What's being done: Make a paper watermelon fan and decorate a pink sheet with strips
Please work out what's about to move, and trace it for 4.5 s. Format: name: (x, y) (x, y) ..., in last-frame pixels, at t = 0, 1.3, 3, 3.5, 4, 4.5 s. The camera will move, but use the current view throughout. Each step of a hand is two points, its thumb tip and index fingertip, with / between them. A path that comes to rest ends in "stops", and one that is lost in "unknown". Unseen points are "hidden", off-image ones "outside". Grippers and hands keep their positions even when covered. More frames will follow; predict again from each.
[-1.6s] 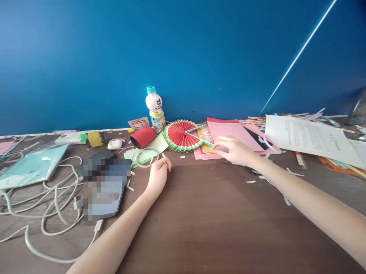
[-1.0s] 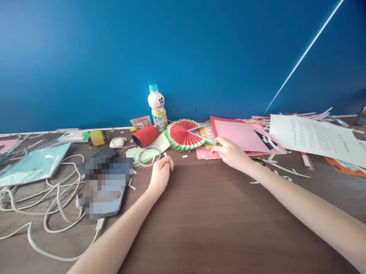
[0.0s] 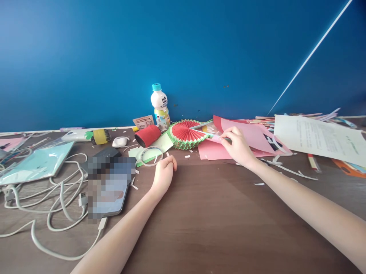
pink paper sheet: (240, 141) (246, 141) (269, 113) (254, 142) (239, 171) (224, 201)
left hand: (171, 168)/(173, 171) (171, 168)/(174, 172) (191, 166)/(197, 155) (197, 148)/(202, 144) (196, 122)/(204, 122) (196, 176)/(202, 162)
right hand: (220, 138)/(220, 141) (229, 133)/(231, 138) (314, 68)/(307, 67) unknown

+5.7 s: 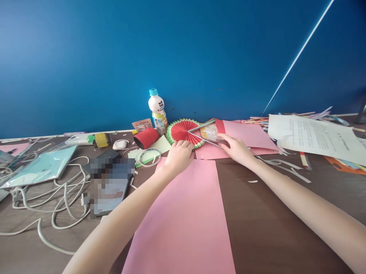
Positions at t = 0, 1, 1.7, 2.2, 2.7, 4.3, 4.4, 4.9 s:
pink paper sheet: (183, 217) (183, 217) (183, 217) (183, 217) (189, 220) (203, 231) (203, 230) (197, 197)
left hand: (192, 153)/(194, 151) (195, 135)/(199, 132) (205, 139)/(202, 130) (191, 156)/(196, 152) (184, 202)/(188, 179) outside (180, 221)/(178, 234) (181, 173)/(182, 174)
right hand: (221, 144)/(215, 137) (224, 138)/(220, 137) (218, 144)/(218, 148) (212, 153)/(213, 151) (216, 155)/(216, 156) (209, 190)/(202, 174) (208, 180)/(204, 175) (208, 178)/(204, 167)

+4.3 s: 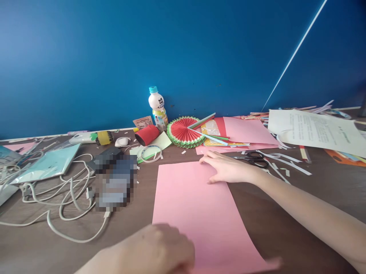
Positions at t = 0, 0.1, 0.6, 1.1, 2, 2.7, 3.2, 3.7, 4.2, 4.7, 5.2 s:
pink paper sheet: (200, 215) (200, 213) (195, 187) (196, 189) (196, 187) (196, 176) (197, 176) (202, 164) (202, 162) stops
left hand: (182, 264)/outside (180, 210)/(178, 222) (181, 167)/(182, 168) (181, 168)/(180, 165) (182, 165)/(182, 167) (179, 158)/(177, 160) (180, 157)/(177, 160) (177, 154)/(174, 154) (174, 149)/(172, 149) stops
right hand: (208, 182)/(201, 168) (207, 173)/(204, 168) (208, 171)/(204, 161) (209, 170)/(205, 160) (208, 163)/(209, 164) (207, 150)/(207, 151) (208, 148)/(205, 149) (215, 138)/(213, 140) (218, 136)/(216, 137) stops

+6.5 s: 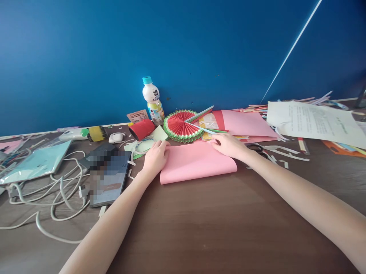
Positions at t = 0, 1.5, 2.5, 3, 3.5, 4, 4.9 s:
left hand: (166, 150)/(170, 146) (176, 158)/(175, 151) (191, 196)/(196, 176) (200, 202)/(194, 179) (197, 203)/(189, 179) (170, 201)/(169, 183) (197, 184)/(196, 180)
right hand: (213, 142)/(217, 146) (201, 194)/(192, 186) (202, 193)/(192, 180) (203, 189)/(194, 179) (220, 186)/(210, 178) (231, 185)/(218, 179) (215, 178)/(219, 180)

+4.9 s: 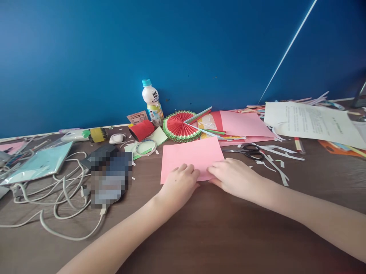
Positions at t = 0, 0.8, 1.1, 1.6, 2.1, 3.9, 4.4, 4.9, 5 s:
pink paper sheet: (192, 158) (191, 154) (190, 151) (191, 147) (188, 143) (181, 140) (186, 157) (178, 176) (184, 186)
left hand: (195, 183)/(194, 180) (192, 173)/(193, 175) (193, 168)/(193, 170) (187, 160)/(189, 163) (160, 142)/(162, 145) (156, 137)/(159, 141) (174, 156)/(180, 165) (193, 149)/(202, 136) (190, 144)/(194, 141)
right hand: (212, 177)/(217, 180) (208, 176)/(215, 178) (212, 167)/(215, 174) (200, 158)/(205, 165) (213, 139)/(210, 148) (219, 130)/(219, 130) (209, 134)/(216, 129) (203, 150)/(190, 149) (206, 150)/(190, 146)

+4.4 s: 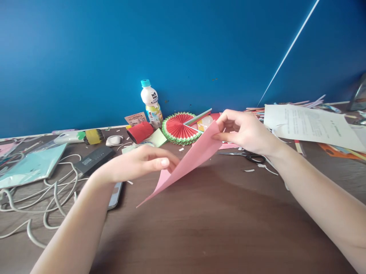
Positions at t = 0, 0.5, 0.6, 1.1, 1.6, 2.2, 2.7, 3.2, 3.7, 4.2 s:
pink paper sheet: (189, 161) (181, 182) (187, 194) (195, 219) (195, 219) (204, 212) (204, 196) (204, 194) stops
left hand: (176, 161)/(182, 170) (198, 154)/(206, 140) (194, 148)/(197, 145) (195, 166)/(193, 175) (193, 167)/(190, 177) (181, 145)/(182, 150) (185, 164)/(187, 161) (187, 168)/(187, 154) unknown
right hand: (212, 137)/(220, 132) (207, 154)/(193, 153) (210, 154)/(193, 150) (201, 168)/(204, 173) (203, 168)/(201, 176) (214, 145)/(209, 144) (203, 150)/(197, 153) (201, 165)/(195, 152) stops

